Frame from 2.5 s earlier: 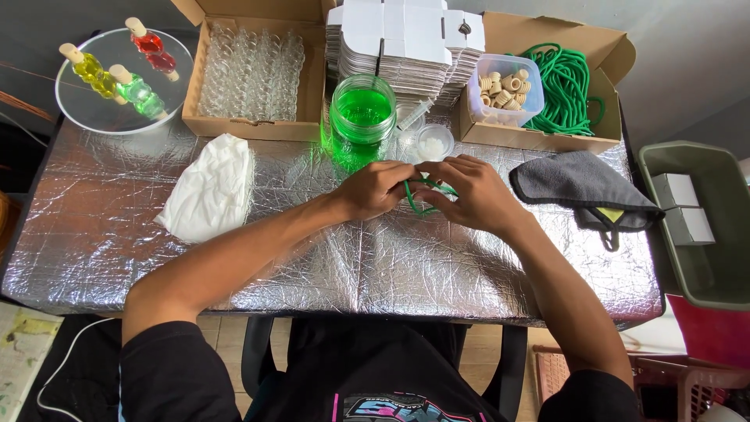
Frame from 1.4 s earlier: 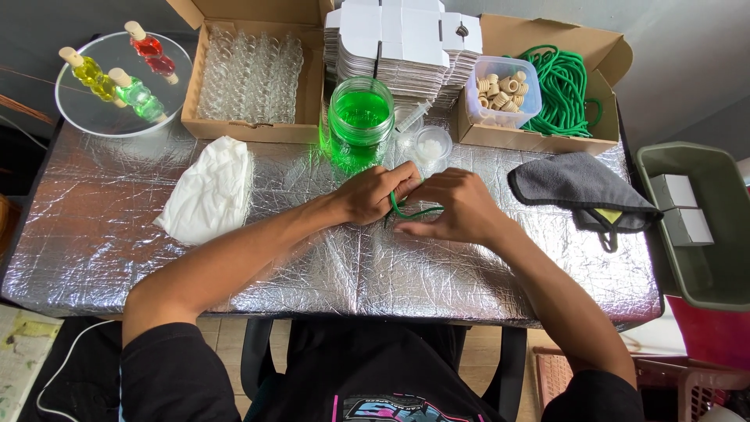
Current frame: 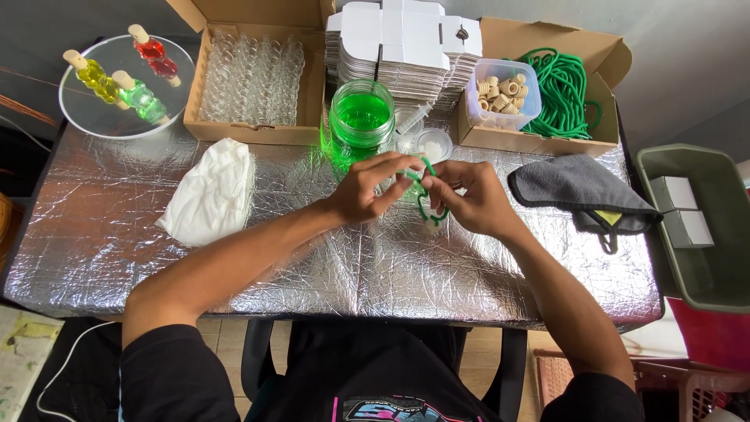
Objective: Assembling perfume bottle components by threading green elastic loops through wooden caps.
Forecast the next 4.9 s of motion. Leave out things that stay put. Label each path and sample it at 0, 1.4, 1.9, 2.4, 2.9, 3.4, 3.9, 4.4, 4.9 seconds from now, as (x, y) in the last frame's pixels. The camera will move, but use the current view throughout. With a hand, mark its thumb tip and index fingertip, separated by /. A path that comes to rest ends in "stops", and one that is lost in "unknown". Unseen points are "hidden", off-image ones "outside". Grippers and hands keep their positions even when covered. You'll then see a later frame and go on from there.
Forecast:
green elastic cord loop: (424, 202) (410, 235) (409, 233) (408, 232) (409, 235) (407, 230) (399, 224) stops
ribbed wooden cap: (431, 222) (426, 226) (426, 227) (426, 229) (425, 228) (427, 229) (415, 224) stops
left hand: (412, 176)/(426, 164) (412, 201)/(406, 202) (416, 202)/(408, 203) (415, 201)/(406, 199) (413, 201)/(413, 199) (416, 200)/(413, 199) (416, 195)/(410, 192) (414, 194)/(410, 193) (411, 190)/(407, 192)
right hand: (423, 185)/(420, 191) (409, 200)/(403, 199) (417, 194)/(415, 193) (423, 204)/(426, 186) (418, 206)/(408, 205) (423, 189)/(418, 188) (424, 188)/(423, 182) stops

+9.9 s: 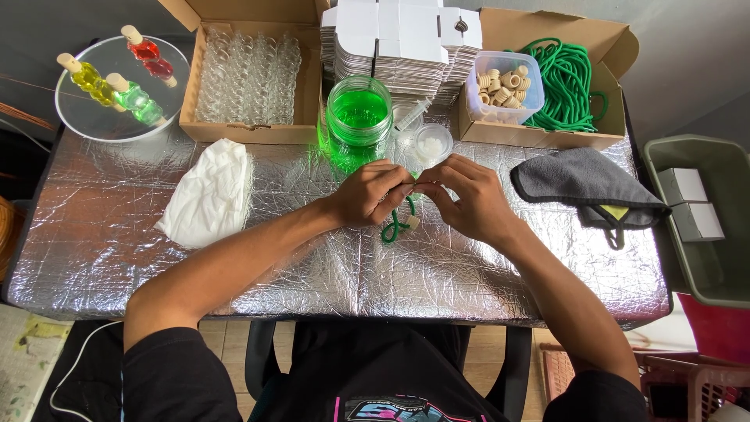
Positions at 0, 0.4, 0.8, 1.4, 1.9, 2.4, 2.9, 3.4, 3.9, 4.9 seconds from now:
right hand: (417, 183)/(418, 183) (423, 179)/(421, 181) (425, 176)/(424, 179) (426, 176)/(425, 178) (424, 180)/(424, 181) (443, 163)/(443, 163) (514, 82)/(510, 75) (494, 67)/(490, 80) (489, 79)/(484, 86) (485, 77)/(482, 69)

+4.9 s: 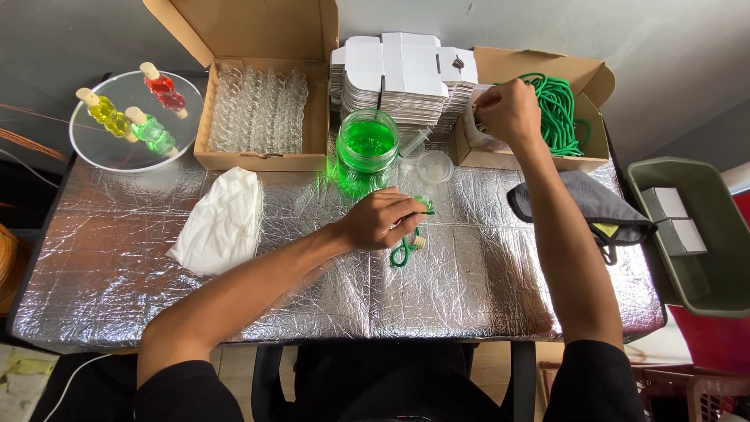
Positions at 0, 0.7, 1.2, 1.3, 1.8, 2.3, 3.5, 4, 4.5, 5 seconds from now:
green elastic cord loop: (402, 249) (401, 245) (400, 247) (400, 249) (401, 245) (401, 248) (406, 232) (483, 177) (447, 213) (443, 205)
ribbed wooden cap: (418, 243) (419, 243) (419, 243) (419, 243) (419, 242) (419, 242) hidden hidden (414, 206) (421, 206)
small wooden bead: hidden (439, 184) (427, 200) (426, 202) (427, 202) (425, 203) hidden hidden hidden (432, 201)
left hand: (422, 218)/(428, 217) (416, 207)/(418, 212) (418, 208)/(417, 216) (418, 210)/(416, 218) (415, 204)/(417, 212) (416, 207)/(417, 214) (421, 212)/(426, 208) (417, 212)/(423, 209) (425, 223)/(418, 200) (420, 214)/(422, 201)
right hand: (480, 111)/(477, 104) (442, 186)/(433, 181) (434, 201)/(426, 195) (432, 203)/(426, 199) (431, 206)/(425, 201) (428, 205)/(423, 199) (440, 193)/(440, 195) (565, 149)/(557, 151) (434, 220)/(426, 199) (436, 204)/(432, 197)

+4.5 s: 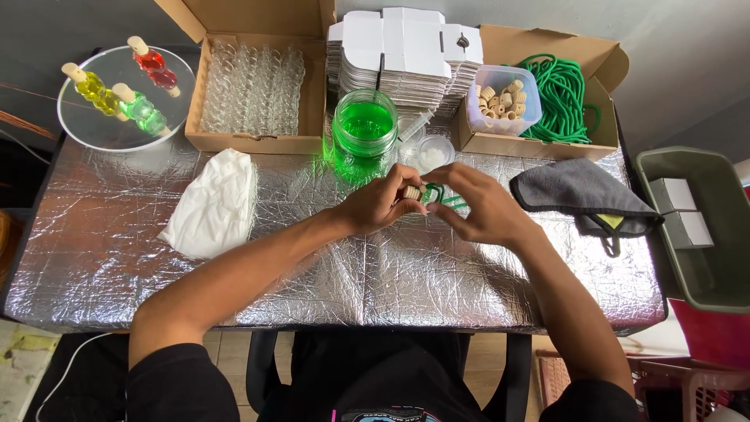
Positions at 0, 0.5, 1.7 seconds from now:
green elastic cord loop: (445, 199) (441, 191) (442, 181)
left hand: (422, 210)/(416, 185) (417, 200)/(419, 187) (415, 191)/(413, 180)
right hand: (432, 207)/(424, 184) (434, 190)/(429, 182) (438, 188)/(432, 178)

